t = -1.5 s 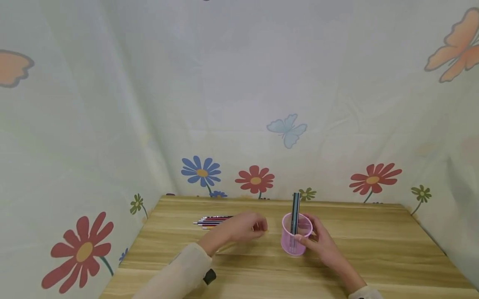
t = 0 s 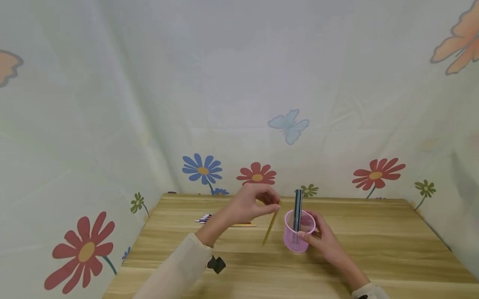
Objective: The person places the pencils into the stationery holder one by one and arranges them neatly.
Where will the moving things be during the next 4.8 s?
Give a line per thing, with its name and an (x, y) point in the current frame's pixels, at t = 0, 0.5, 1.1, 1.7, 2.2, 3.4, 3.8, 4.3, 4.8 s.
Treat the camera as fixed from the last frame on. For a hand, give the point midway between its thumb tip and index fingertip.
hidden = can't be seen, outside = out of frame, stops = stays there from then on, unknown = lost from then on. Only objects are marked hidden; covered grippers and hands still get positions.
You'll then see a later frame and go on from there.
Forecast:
olive-yellow pencil: (271, 225) (282, 206) (283, 198) (288, 208) (294, 214) stops
left hand: (274, 205) (275, 185) (271, 172) (284, 183) (289, 193) (282, 198) (264, 206) (247, 217) (247, 222)

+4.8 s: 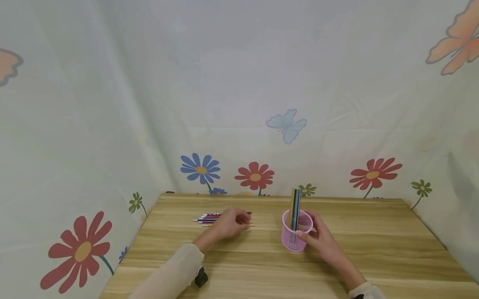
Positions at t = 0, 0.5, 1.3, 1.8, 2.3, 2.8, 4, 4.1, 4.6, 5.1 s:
orange-yellow pencil: (228, 225) (228, 226) (228, 229) (229, 230) (237, 231) (258, 218) (284, 196) (284, 199) (286, 208) (290, 213)
left hand: (245, 222) (245, 221) (244, 227) (244, 228) (253, 219) (262, 202) (277, 175) (278, 177) (281, 188) (285, 193)

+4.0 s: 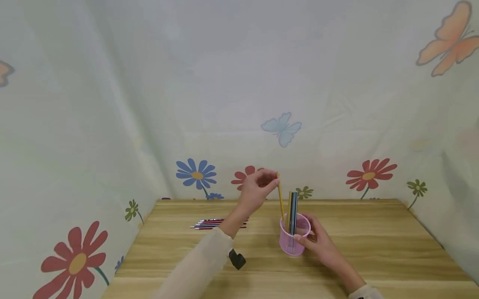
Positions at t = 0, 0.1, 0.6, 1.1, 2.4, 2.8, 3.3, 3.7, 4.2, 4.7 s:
orange-yellow pencil: (281, 199) (281, 202) (284, 212) (287, 216) (292, 215) stops
left hand: (274, 178) (275, 180) (278, 192) (282, 196) (248, 206) (236, 216) (236, 223) (239, 228) stops

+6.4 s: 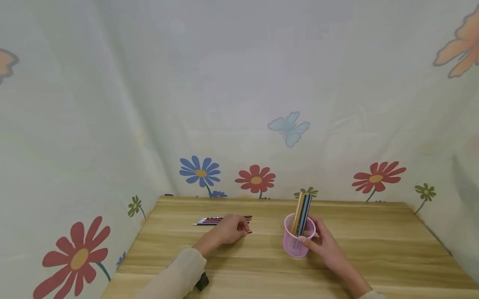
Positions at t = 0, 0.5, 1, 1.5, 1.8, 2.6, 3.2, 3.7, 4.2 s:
red pencil: (227, 237) (227, 237) (226, 237) (226, 238) (227, 238) (249, 228) (273, 210) (282, 199) (293, 208)
left hand: (242, 230) (242, 230) (242, 231) (242, 230) (243, 229) (262, 212) (274, 189) (275, 177) (287, 186)

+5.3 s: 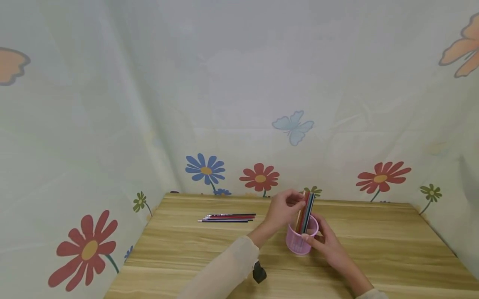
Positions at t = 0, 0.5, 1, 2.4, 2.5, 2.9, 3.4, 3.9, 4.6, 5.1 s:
dark navy pencil: (223, 221) (223, 221) (223, 221) (222, 225) (221, 228) (221, 228) (225, 229) (236, 225) (263, 217) (278, 208)
left hand: (298, 199) (278, 199) (250, 208) (238, 221) (238, 222) (238, 222) (241, 217) (249, 213) (266, 198) (277, 187)

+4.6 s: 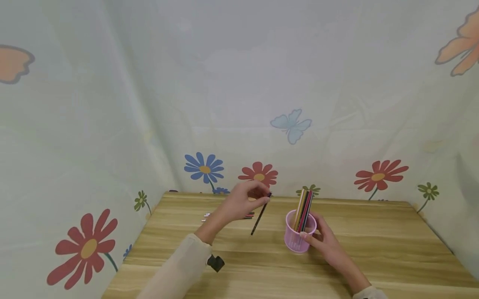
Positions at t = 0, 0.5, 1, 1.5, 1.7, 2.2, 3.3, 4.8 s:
dark navy pencil: (260, 214) (276, 205) (286, 201) (290, 197) (292, 199) (293, 210) stops
left hand: (265, 196) (275, 185) (280, 180) (283, 175) (286, 177) (290, 190) (292, 191) (267, 200)

